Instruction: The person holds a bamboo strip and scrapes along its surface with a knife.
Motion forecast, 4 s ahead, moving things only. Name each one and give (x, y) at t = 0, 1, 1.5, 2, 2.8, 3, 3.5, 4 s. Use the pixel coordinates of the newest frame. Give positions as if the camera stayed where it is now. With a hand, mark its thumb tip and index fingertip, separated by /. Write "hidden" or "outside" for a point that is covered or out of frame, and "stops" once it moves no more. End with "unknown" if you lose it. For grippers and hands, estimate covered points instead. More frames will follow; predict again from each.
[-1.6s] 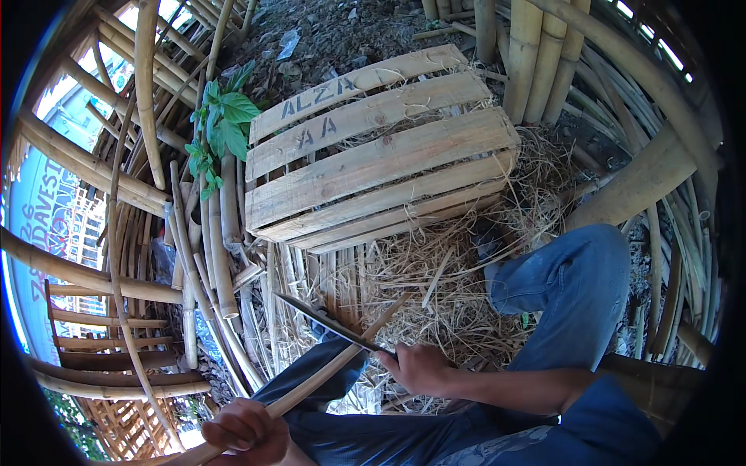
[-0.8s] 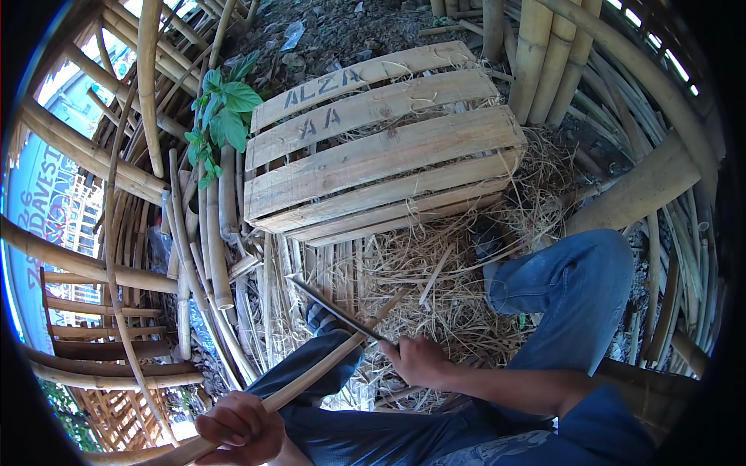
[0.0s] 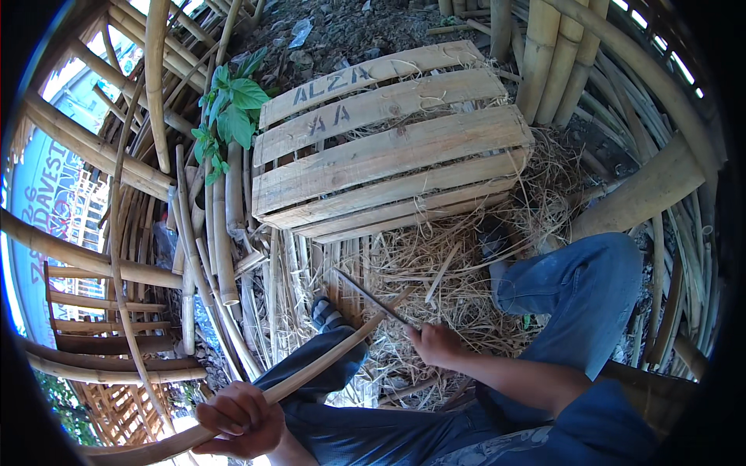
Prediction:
long bamboo strip: (291, 383) (311, 386) (310, 388) (310, 389) (302, 388) (298, 390) (304, 389) (295, 390)
long dark-bladed knife: (380, 304) (338, 320) (330, 329) (318, 330) (324, 333) (349, 318) (357, 314) (367, 309)
left hand: (192, 452)/(228, 429) outside/(269, 436) outside/(274, 437) outside/(273, 433) outside/(253, 444) outside/(256, 442) outside/(245, 453) (201, 463)/(249, 437)
right hand: (407, 328)/(424, 341) (382, 355)/(402, 372) (379, 366)/(402, 374) (379, 365)/(403, 372) (382, 364)/(407, 366) (385, 347)/(411, 353) (389, 343)/(414, 349) (396, 335)/(419, 345)

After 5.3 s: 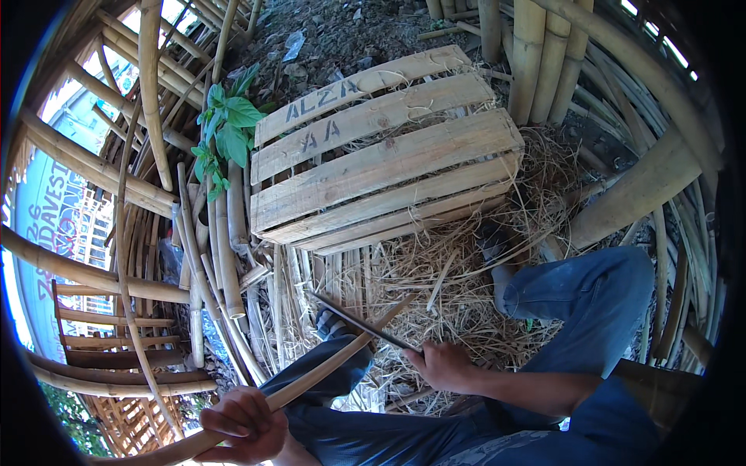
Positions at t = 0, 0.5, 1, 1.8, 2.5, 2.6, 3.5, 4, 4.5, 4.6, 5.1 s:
long bamboo strip: (291, 390) (286, 390) (281, 390) (280, 388) (274, 384) (274, 384) (276, 381) (270, 382) (285, 391) stops
long dark-bladed knife: (368, 327) (366, 330) (382, 320) (387, 315) (402, 316) (383, 322) (411, 318) (435, 310) (379, 327) (372, 329) (383, 324)
left hand: (199, 460)/(239, 435) (192, 452)/(233, 428) (191, 451)/(230, 427) (187, 445)/(227, 422) (180, 435)/(218, 412) (180, 435)/(220, 414) (181, 431)/(222, 409) (177, 427)/(218, 406) (187, 446)/(226, 419) (188, 447)/(225, 421) (193, 451)/(229, 422)
right hand: (409, 354)/(430, 360) (410, 352)/(432, 361) (415, 343)/(437, 354) (418, 342)/(437, 351) (426, 342)/(444, 349) (423, 349)/(442, 356) (447, 334)/(464, 343) (451, 321)/(463, 347) (414, 358)/(434, 367) (415, 358)/(435, 368) (420, 353)/(440, 362)

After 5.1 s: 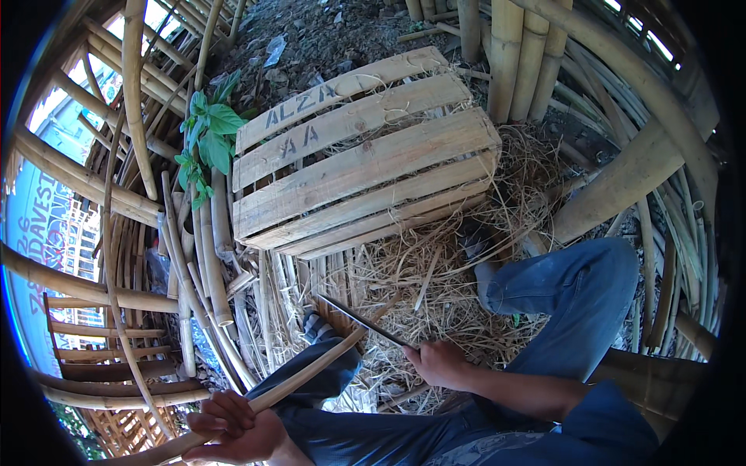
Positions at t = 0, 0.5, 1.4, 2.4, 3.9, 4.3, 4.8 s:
long bamboo strip: (274, 395) (275, 395) (273, 393) (266, 393) (256, 391) stops
long dark-bladed knife: (368, 325) (377, 319) (380, 316) (367, 324) (380, 323) (377, 326) (383, 329)
left hand: (188, 456)/(220, 426) (186, 456)/(219, 426) (181, 454)/(211, 423) (180, 448)/(213, 419) (167, 435)/(202, 412) (164, 434)/(198, 408) (163, 435)/(197, 409)

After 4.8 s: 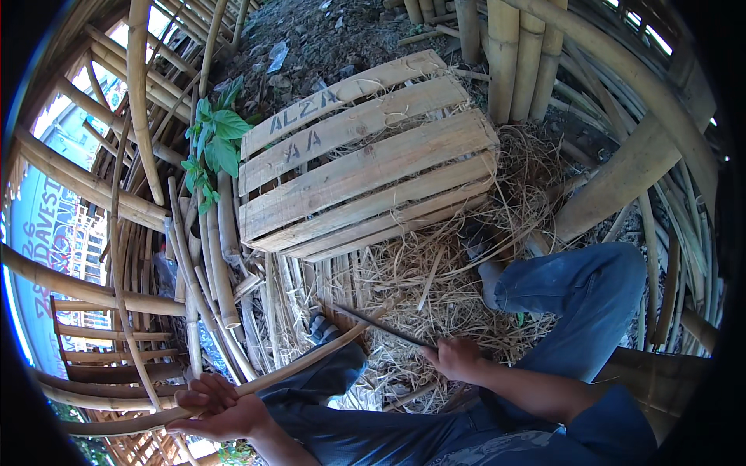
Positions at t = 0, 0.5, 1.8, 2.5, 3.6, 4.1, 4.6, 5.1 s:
long bamboo strip: (256, 384) (256, 382) (255, 380) (251, 381) (234, 398) (215, 428) (219, 442) (221, 440)
long dark-bladed knife: (387, 329) (406, 320) (385, 331) (412, 313) (413, 314) (355, 335) (371, 322) (372, 324)
left hand: (168, 429)/(202, 404) (167, 422)/(200, 399) (165, 421)/(199, 399) (162, 418)/(195, 396) (136, 441)/(165, 423) unknown
right hand: (423, 349)/(444, 359) (431, 345)/(450, 354) (431, 348)/(449, 355) (436, 335)/(454, 343) (435, 332)/(449, 346) (394, 359)/(417, 357) (407, 347)/(425, 352) (403, 349)/(423, 354)

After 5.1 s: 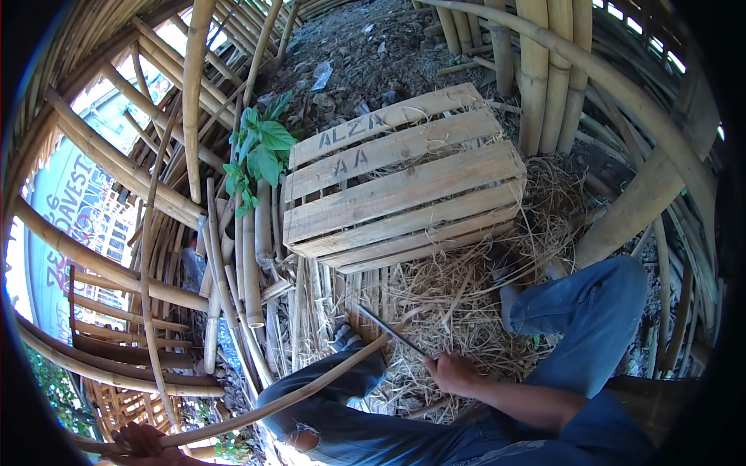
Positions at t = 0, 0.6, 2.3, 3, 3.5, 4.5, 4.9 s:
long bamboo strip: (237, 422) (232, 413) (81, 223) (109, 234) (160, 279) (169, 276) (165, 286)
long dark-bladed knife: (396, 334) (397, 335) (337, 203) (354, 204) (347, 222) (321, 233) (340, 234)
right hand: (424, 360)/(441, 367) (424, 362)/(443, 368) (381, 236)/(413, 253) (395, 240)/(415, 256) (396, 260)/(421, 266) (389, 271)/(413, 277) (393, 273)/(418, 282)

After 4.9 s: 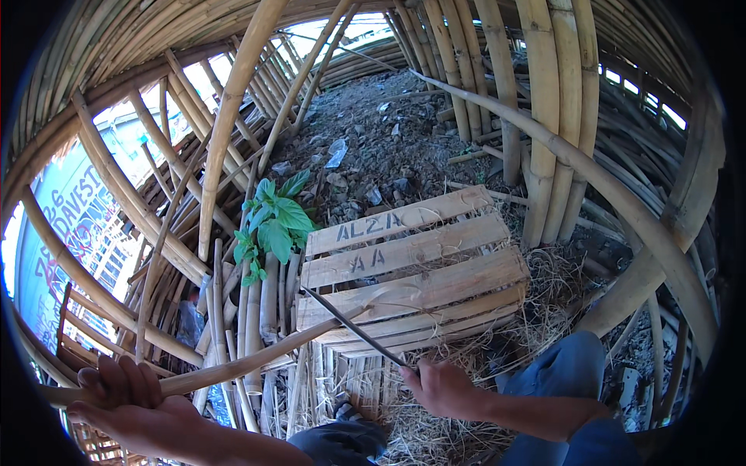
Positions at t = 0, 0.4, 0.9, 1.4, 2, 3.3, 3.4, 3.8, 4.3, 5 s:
long bamboo strip: (205, 377) (207, 380) (202, 377) (203, 376) (202, 375) (192, 354) (192, 355) (193, 356) (193, 355) (190, 365)
long dark-bladed knife: (358, 332) (330, 344) (371, 325) (381, 315) (376, 316) (362, 326) (356, 326) (375, 321) (364, 324) (377, 328)
right hand: (406, 370)/(427, 376) (398, 381)/(419, 383) (397, 360)/(415, 371) (414, 343)/(418, 367) (405, 351)/(426, 360) (404, 365)/(426, 363) (403, 367)/(425, 364) (409, 357)/(430, 359) (405, 367)/(425, 364) (411, 362)/(432, 368)

